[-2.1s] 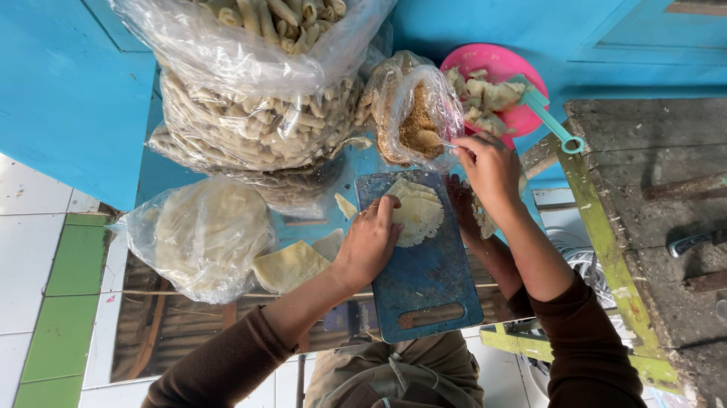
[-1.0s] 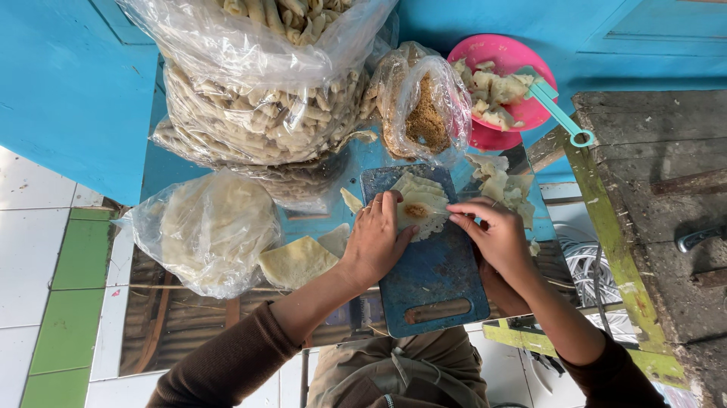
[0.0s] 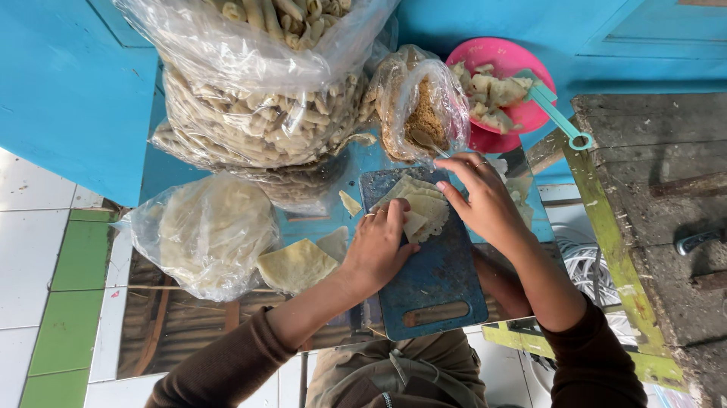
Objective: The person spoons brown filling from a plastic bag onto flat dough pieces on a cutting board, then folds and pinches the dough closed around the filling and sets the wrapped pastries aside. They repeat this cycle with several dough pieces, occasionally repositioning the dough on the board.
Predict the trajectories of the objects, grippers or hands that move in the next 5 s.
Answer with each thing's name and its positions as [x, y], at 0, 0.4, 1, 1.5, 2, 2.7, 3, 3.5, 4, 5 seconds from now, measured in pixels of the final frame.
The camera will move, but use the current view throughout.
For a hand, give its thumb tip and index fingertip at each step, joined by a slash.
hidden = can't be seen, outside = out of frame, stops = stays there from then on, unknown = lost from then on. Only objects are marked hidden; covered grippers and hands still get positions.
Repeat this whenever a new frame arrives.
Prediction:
pale dough wrapper: [418, 218] [420, 215] [418, 214] [418, 220] [414, 220] [409, 216] [409, 217] [409, 214] [408, 211] [408, 203]
left hand: [413, 249]/[406, 211] [401, 227]/[398, 220] [397, 228]/[396, 222] [398, 245]/[404, 236] [404, 233]/[403, 227] [399, 226]/[400, 219] [403, 230]/[396, 225] [403, 219]/[398, 215] [402, 211]/[394, 206] [403, 203]/[385, 193]
right hand: [439, 184]/[437, 161] [437, 257]/[425, 250] [443, 233]/[431, 221] [444, 232]/[435, 221] [430, 247]/[428, 224] [416, 221]/[426, 213] [420, 233]/[422, 218] [421, 221]/[422, 212] [417, 214]/[422, 207] [435, 211]/[411, 199]

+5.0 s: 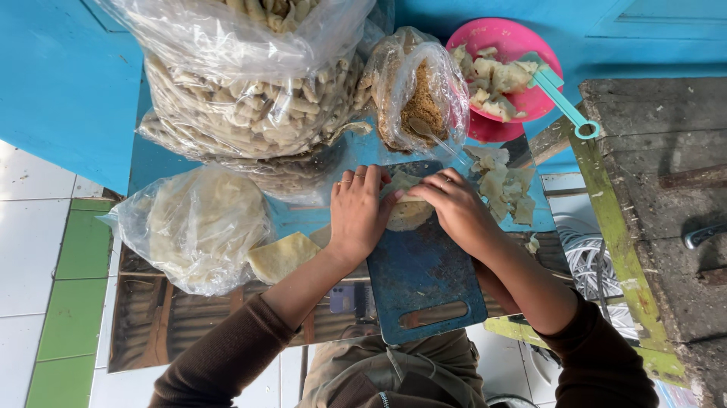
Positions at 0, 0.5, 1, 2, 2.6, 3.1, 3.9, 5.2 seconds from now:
pale dough wrapper: [407, 194] [415, 180] [487, 7] [391, 172] [391, 184] [396, 185] [388, 179] [396, 181]
left hand: [401, 193]/[382, 183] [399, 210]/[381, 198] [412, 200]/[397, 194] [387, 176]/[385, 154] [388, 184]/[391, 174] [393, 188]/[396, 174] [383, 182]/[384, 170] [390, 184]/[390, 167]
right hand: [435, 201]/[409, 189] [425, 180]/[417, 154] [490, 29]/[498, 24] [481, 118]/[479, 104] [484, 114]/[481, 98] [484, 122]/[482, 107] [436, 202]/[399, 180] [442, 194]/[428, 159]

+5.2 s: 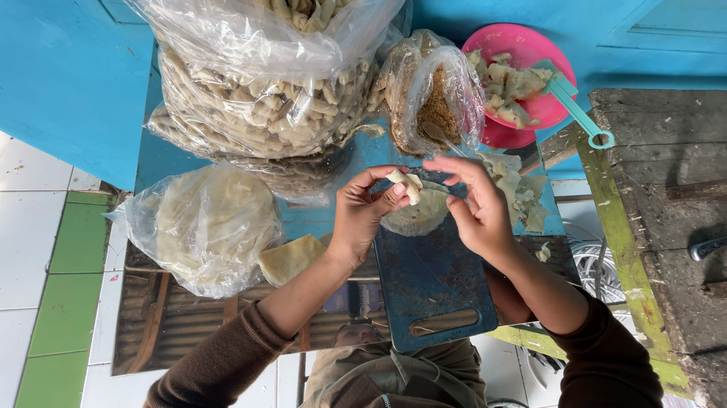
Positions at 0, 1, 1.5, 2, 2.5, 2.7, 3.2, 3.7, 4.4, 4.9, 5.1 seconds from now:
pale dough wrapper: [406, 184] [396, 181] [394, 180] [402, 183] [415, 196] [408, 190] [410, 191] [411, 194] [410, 189] hidden hidden
left hand: [399, 187]/[400, 170] [394, 183]/[391, 170] [391, 182]/[388, 170] [398, 187]/[396, 173] [412, 202]/[409, 185] [405, 194]/[403, 179] [409, 197]/[407, 175] [410, 200]/[407, 184] [413, 202]/[404, 173] [410, 219]/[394, 197] [405, 216]/[392, 202]
right hand: [452, 199]/[440, 164] [443, 204]/[458, 151] [451, 203]/[428, 180] [452, 209]/[428, 201] [451, 208]/[435, 197] [459, 208]/[428, 191] [455, 206]/[424, 183] [453, 211]/[417, 190] [433, 198]/[432, 186] outside [441, 106]/[441, 91]

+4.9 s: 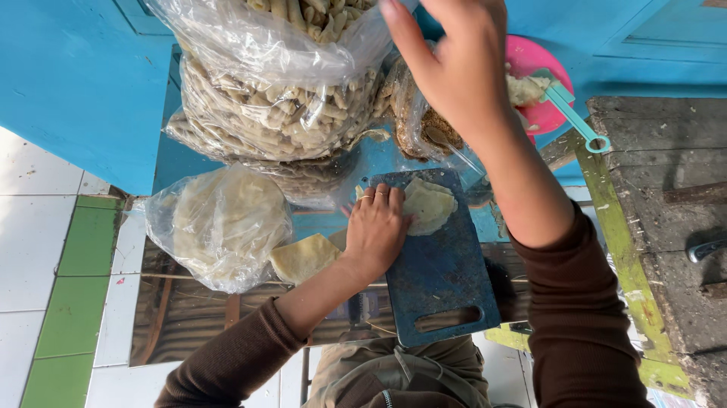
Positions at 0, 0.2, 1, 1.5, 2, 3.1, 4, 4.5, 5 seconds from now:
small clear plastic spoon: [450, 146] [450, 146] [450, 145] [455, 137] [439, 209] [451, 145] stops
pale dough wrapper: [428, 209] [428, 209] [448, 204] [445, 206] [433, 208] [438, 205] [438, 200] [432, 205] [428, 198]
left hand: [413, 222]/[397, 200] [408, 218]/[395, 205] [406, 219]/[399, 200] [409, 221]/[398, 199] [404, 225]/[398, 199] [409, 246]/[405, 214] [408, 228]/[405, 220] [410, 230]/[408, 224] [407, 215]/[405, 211]
right hand: [402, 10]/outside [443, 112]/[442, 98] [456, 143]/[454, 133] [465, 136]/[464, 124] [461, 214]/[457, 201] [439, 217]/[449, 203] [454, 224]/[448, 212] [442, 237]/[433, 220] [425, 216]/[435, 212]

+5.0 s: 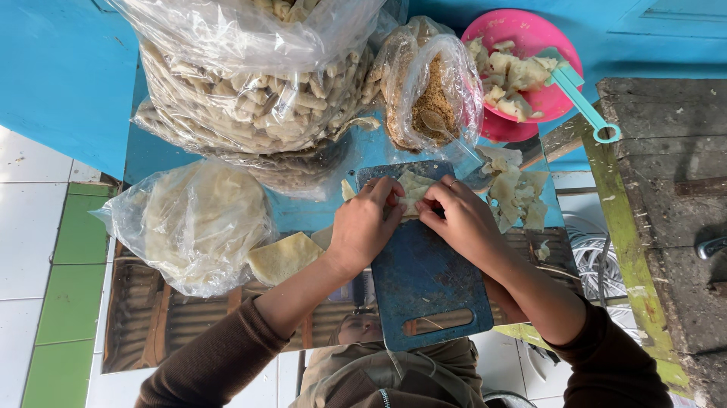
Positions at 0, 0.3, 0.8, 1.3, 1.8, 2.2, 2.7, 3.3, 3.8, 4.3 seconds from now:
right hand: [420, 207]/[430, 203] [427, 214]/[433, 204] [425, 199]/[438, 194] [427, 213]/[423, 199] [426, 192]/[426, 183] [420, 199]/[420, 188] [419, 189]/[421, 184] [428, 206]/[423, 194] [426, 209]/[422, 197] [447, 198]/[424, 188]

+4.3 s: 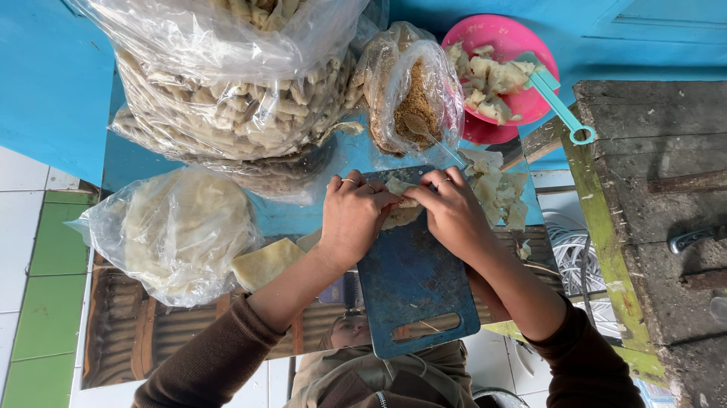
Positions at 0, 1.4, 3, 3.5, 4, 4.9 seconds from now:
small clear plastic spoon: [432, 137] [432, 137] [432, 137] [432, 137] [437, 134] [419, 195]
left hand: [391, 205]/[392, 201] [393, 193]/[385, 189] [392, 203]/[375, 180] [399, 196]/[383, 177] [391, 203]/[376, 185] [397, 225]/[376, 182]
right hand: [431, 200]/[409, 191] [405, 191]/[407, 183] outside [430, 127]/[436, 110] [441, 132]/[442, 122] [440, 202]/[437, 190]

